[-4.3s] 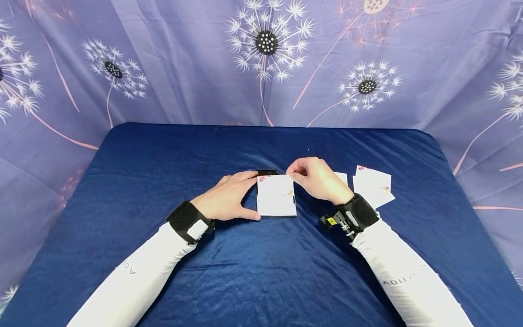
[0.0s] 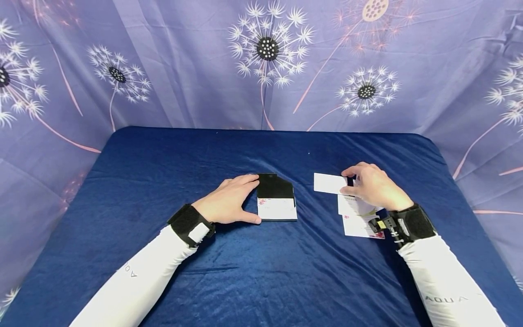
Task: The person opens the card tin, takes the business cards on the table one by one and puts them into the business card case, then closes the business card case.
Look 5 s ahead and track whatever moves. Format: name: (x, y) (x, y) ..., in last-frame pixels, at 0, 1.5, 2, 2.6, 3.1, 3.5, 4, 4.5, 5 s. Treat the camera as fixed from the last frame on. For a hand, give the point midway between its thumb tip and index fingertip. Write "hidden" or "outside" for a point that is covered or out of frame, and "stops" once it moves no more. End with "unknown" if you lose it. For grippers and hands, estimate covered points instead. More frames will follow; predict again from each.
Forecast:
white business card with yellow edge: (330, 183) (327, 179) (317, 176) (301, 177) (286, 179) (278, 184) (275, 190) (276, 196) (276, 200)
right hand: (344, 184) (346, 172) (337, 168) (321, 168) (305, 170) (297, 174) (293, 180) (293, 186) (293, 191)

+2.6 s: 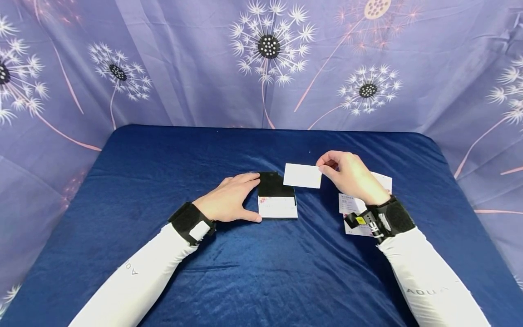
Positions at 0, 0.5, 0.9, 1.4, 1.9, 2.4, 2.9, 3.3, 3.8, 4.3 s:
white business card with yellow edge: (302, 176) (287, 178) (279, 183) (276, 188) (277, 195) (277, 199) (277, 202) (277, 207) stops
right hand: (322, 167) (306, 169) (298, 173) (294, 178) (294, 185) (293, 190) (294, 194) (292, 197) (298, 194) (319, 191)

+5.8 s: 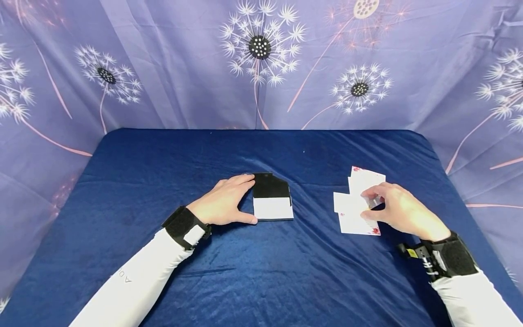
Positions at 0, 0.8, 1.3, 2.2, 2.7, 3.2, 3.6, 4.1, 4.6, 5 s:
white business card with yellow edge: (352, 203) (353, 203) (351, 203) (337, 187) (324, 181) (306, 177) (294, 178) (279, 181) (271, 188) (271, 193)
right hand: (364, 207) (368, 204) (369, 197) (358, 182) (345, 175) (326, 170) (313, 170) (296, 173) (288, 178) (288, 183)

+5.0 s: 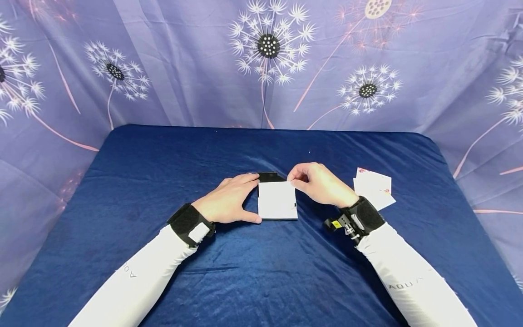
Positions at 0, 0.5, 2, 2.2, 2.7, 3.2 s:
white business card with yellow edge: (276, 193) (276, 200) (278, 208) stops
right hand: (293, 183) (294, 192) (305, 189) (318, 182) (359, 170) (381, 174)

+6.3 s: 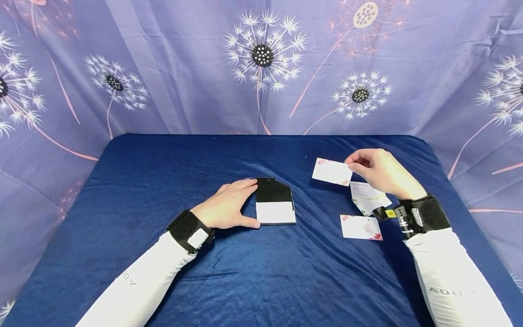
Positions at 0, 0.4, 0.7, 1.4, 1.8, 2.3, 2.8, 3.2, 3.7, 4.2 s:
white business card with red flowers: (333, 172) (319, 172) (308, 173) (281, 183) (274, 189) (275, 196) (275, 205) (275, 210) stops
right hand: (350, 165) (337, 165) (326, 166) (297, 173) (290, 179) (289, 186) (289, 196) (288, 200) (289, 205) (303, 192)

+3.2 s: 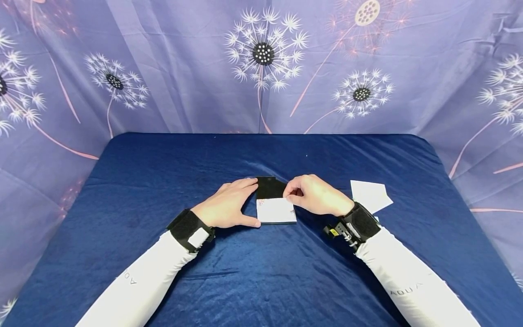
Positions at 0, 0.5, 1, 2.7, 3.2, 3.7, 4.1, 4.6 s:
white business card with yellow edge: (369, 192) (369, 192) (369, 192) (370, 192) (371, 191) (370, 190) (368, 189) (360, 185)
right hand: (289, 200) (290, 205) (303, 191) (381, 189) (382, 190) (385, 183) (386, 181) (379, 176)

